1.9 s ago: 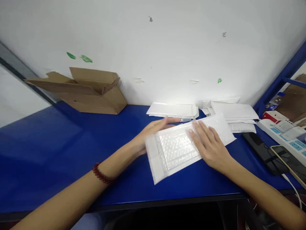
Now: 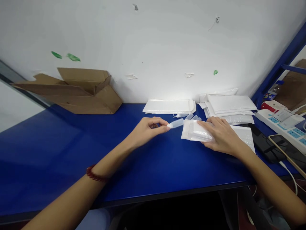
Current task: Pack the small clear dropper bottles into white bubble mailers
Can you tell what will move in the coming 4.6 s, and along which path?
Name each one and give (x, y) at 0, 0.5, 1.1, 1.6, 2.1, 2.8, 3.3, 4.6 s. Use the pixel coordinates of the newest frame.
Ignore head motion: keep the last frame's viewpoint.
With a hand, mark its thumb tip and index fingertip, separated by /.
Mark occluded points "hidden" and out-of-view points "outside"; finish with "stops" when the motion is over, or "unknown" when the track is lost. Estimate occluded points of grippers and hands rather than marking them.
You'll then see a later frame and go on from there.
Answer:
white bubble mailer: (218, 135) (212, 144) (217, 136) (226, 140) (223, 139) (229, 135) (223, 139) (206, 140)
small clear dropper bottle: (182, 115) (182, 115) (183, 115) (184, 115) (187, 133) hidden hidden hidden
small clear dropper bottle: hidden (196, 128) (196, 128) (196, 128) (196, 128) (196, 128) (189, 132) hidden
left hand: (171, 127)/(170, 129) (187, 142)/(189, 143) (174, 118)/(175, 121) (177, 119)/(177, 122) (183, 131)/(182, 134) (190, 133)/(188, 130) (181, 131)/(179, 134) (183, 137)/(181, 136)
right hand: (206, 140)/(198, 123) (201, 152)/(190, 136) (206, 141)/(197, 125) (211, 143)/(202, 127) (212, 144)/(202, 128) (221, 138)/(211, 123) (217, 147)/(206, 127) (201, 150)/(191, 131)

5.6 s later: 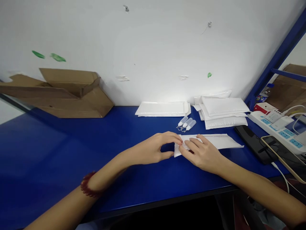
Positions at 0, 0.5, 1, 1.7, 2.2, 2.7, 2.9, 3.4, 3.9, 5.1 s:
white bubble mailer: (208, 143) (205, 118) (224, 98) (225, 106) stops
white bubble mailer: (162, 109) (162, 109) (162, 109) (164, 107) (169, 113) (184, 142) (195, 128) (208, 152) (215, 137) (211, 141)
small clear dropper bottle: (183, 121) (183, 121) (183, 121) (183, 121) (183, 121) (183, 121) (183, 121) (183, 121) (183, 121) (185, 137)
left hand: (172, 151)/(184, 145) (191, 118)/(187, 119) (203, 96)/(203, 96) (164, 111)/(165, 109) (157, 105)/(159, 106) (168, 114)/(176, 119) (166, 122)/(170, 124) (187, 149)/(188, 151) (176, 129)/(175, 129) (184, 139)/(186, 140)
right hand: (188, 148)/(180, 146) (200, 140)/(184, 139) (201, 138)/(184, 134) (198, 140)/(183, 135) (209, 123)/(203, 115) (196, 140)/(179, 134) (206, 134)/(188, 123) (191, 160)/(182, 135) (203, 141)/(198, 122) (200, 146)/(191, 127)

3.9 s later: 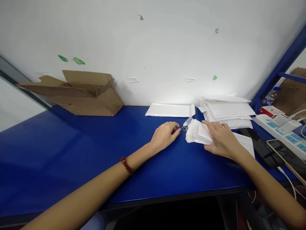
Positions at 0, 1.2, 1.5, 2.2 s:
white bubble mailer: (220, 139) (215, 142) (220, 131) (223, 135)
small clear dropper bottle: (187, 121) (190, 137) hidden hidden
small clear dropper bottle: (192, 124) (192, 124) (189, 126) (183, 116)
left hand: (181, 130)/(180, 130) (190, 139)/(191, 140) (183, 129)/(184, 127) (174, 120)/(174, 123)
right hand: (207, 142)/(202, 123) (204, 147)/(196, 129) (212, 138)/(207, 119) (212, 138)/(208, 121)

